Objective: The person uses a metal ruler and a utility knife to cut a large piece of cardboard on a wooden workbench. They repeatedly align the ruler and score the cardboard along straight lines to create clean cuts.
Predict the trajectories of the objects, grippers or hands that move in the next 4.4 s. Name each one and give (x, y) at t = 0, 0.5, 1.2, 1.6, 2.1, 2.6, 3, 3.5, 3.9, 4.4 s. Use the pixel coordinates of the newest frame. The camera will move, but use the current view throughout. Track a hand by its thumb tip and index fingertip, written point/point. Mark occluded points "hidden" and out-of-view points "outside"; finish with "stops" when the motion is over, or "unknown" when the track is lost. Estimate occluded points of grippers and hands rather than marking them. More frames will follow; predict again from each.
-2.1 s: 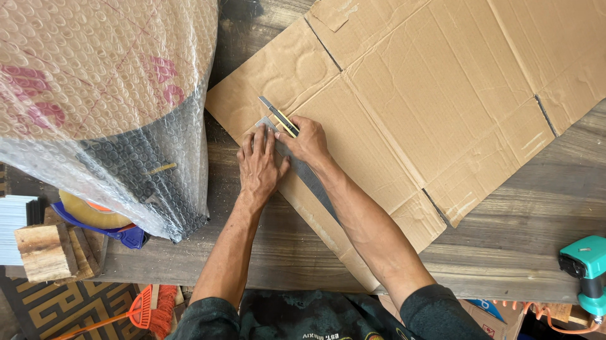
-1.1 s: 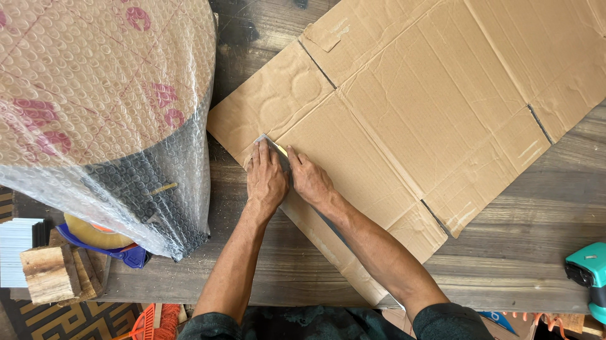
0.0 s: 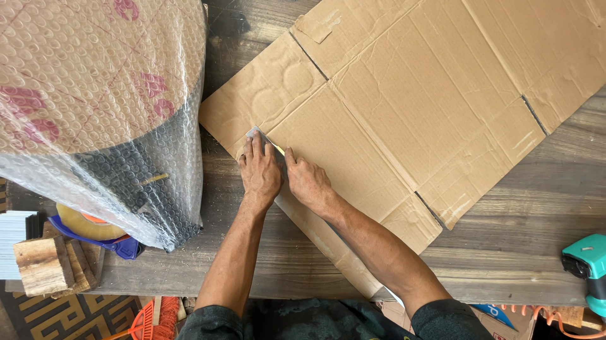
yellow utility knife: (281, 151) (289, 160) (291, 162) (296, 168) (308, 181) (319, 194) (324, 199) (326, 202) (332, 209) (339, 216)
left hand: (279, 166)/(267, 147) (278, 168)/(269, 149) (290, 179)/(290, 173) (290, 182)/(287, 172) (300, 187)/(289, 171) (299, 185)/(292, 175) (299, 181)/(297, 184) (305, 195)/(304, 196) (309, 201)/(307, 198) (320, 211)/(315, 207)
right hand: (298, 172)/(290, 152) (305, 181)/(298, 162) (304, 178)/(297, 162) (310, 185)/(304, 169) (322, 198)/(316, 182) (333, 211)/(326, 194) (338, 217)/(331, 199) (341, 220)/(334, 201) (348, 228)/(339, 208) (356, 235)/(345, 215)

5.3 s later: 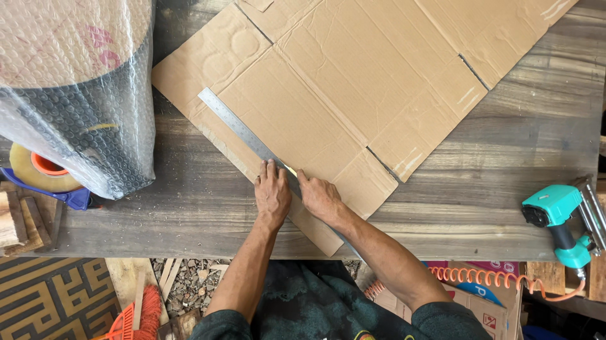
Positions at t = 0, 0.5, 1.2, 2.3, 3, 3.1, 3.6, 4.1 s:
yellow utility knife: (293, 172) (290, 172) (295, 174) (314, 193) (324, 203) (324, 203) (334, 213) (341, 221)
left hand: (281, 179)/(281, 173) (283, 179)/(283, 178) (291, 183)/(287, 179) (301, 190)/(295, 181) (311, 202)/(303, 190) (310, 201)/(306, 193) (319, 209)/(308, 196) (319, 209)/(311, 199)
right hand: (303, 186)/(299, 175) (300, 188)/(296, 180) (308, 190)/(302, 180) (325, 206)/(320, 200) (335, 218)/(329, 210) (336, 219)/(331, 209) (344, 227)/(338, 216) (352, 235)/(345, 222)

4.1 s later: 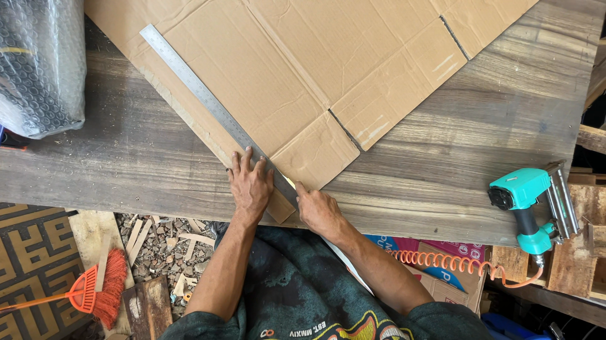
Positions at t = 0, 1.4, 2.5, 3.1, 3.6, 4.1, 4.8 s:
flattened cardboard box: (343, 36) (343, 36) (343, 36) (343, 36) (343, 36) (353, 12) (386, 45)
long metal ruler: (250, 147) (253, 167) (254, 169) (247, 166) (265, 168) (275, 174) (317, 170)
yellow utility knife: (292, 184) (306, 189) (245, 144) (240, 137) (239, 139) (242, 138) (270, 143)
left hand: (272, 172)/(265, 160) (276, 187)/(261, 170) (221, 149)/(202, 142) (187, 116)/(169, 110) (164, 78)/(153, 87) (145, 64)/(129, 78) (226, 156)/(219, 155)
right hand: (301, 200)/(297, 186) (301, 198)/(306, 202) (239, 164)/(253, 156) (233, 157)/(246, 149) (235, 148)/(250, 152) (241, 148)/(255, 152) (268, 150)/(282, 154)

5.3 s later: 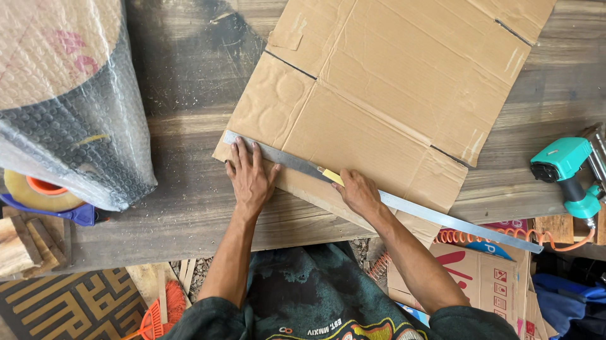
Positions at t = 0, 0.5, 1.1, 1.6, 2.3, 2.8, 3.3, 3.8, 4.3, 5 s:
long metal ruler: (379, 195) (372, 197) (371, 197) (368, 194) (367, 193) (366, 191) (364, 192) (364, 192) stops
yellow utility knife: (332, 176) (313, 169) (307, 159) (287, 143) (292, 147) (291, 147) (291, 149) (292, 153) (301, 175) (300, 172)
right hand: (335, 186)/(344, 182) (312, 181)/(320, 171) (305, 175)/(315, 165) (286, 152)/(290, 148) (291, 157)/(292, 155) (292, 156)/(292, 154) (293, 159)/(295, 157) (294, 166)/(296, 157) (297, 173)/(300, 163) (297, 172)/(301, 161)

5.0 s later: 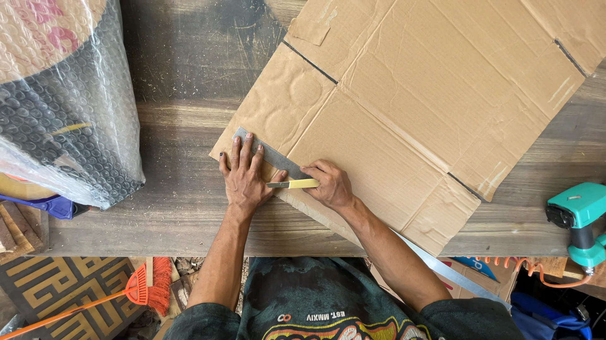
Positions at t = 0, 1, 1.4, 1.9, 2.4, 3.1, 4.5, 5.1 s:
yellow utility knife: (301, 183) (295, 152) (295, 152) (295, 151) (314, 140) (298, 164) (262, 141) (260, 139)
right hand: (298, 183)/(303, 172) (287, 164)/(297, 160) (287, 164)/(298, 159) (286, 165)/(297, 160) (302, 157)/(301, 146) (299, 179)/(300, 164) (276, 156)/(264, 140) (277, 153)/(263, 137)

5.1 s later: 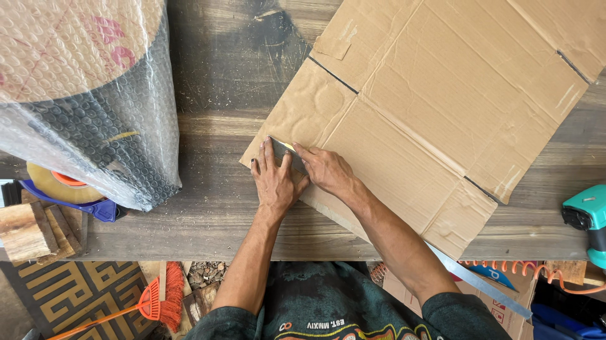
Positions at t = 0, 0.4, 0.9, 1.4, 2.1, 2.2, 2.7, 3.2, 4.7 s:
long metal ruler: (392, 221) (392, 221) (392, 221) (392, 221) (392, 221) (392, 221) (392, 221) (392, 221) (377, 241)
yellow utility knife: (290, 147) (290, 146) (290, 147) (293, 127) (278, 114) (277, 113) (277, 114) (278, 115) (291, 172)
left hand: (308, 177)/(289, 154) (308, 178)/(289, 153) (310, 177)/(289, 153) (309, 179)/(290, 154) (291, 161)/(290, 155) (290, 161)/(289, 154) (289, 160)/(289, 155) (290, 164)/(289, 155) (278, 176)/(268, 165)
right hand: (306, 160)/(292, 145) (307, 160)/(291, 143) (307, 161)/(293, 144) (305, 128)/(302, 125) (278, 112)/(284, 106) (279, 113)/(283, 107) (280, 113)/(283, 108) (282, 111)/(285, 107) (292, 185)/(302, 183)

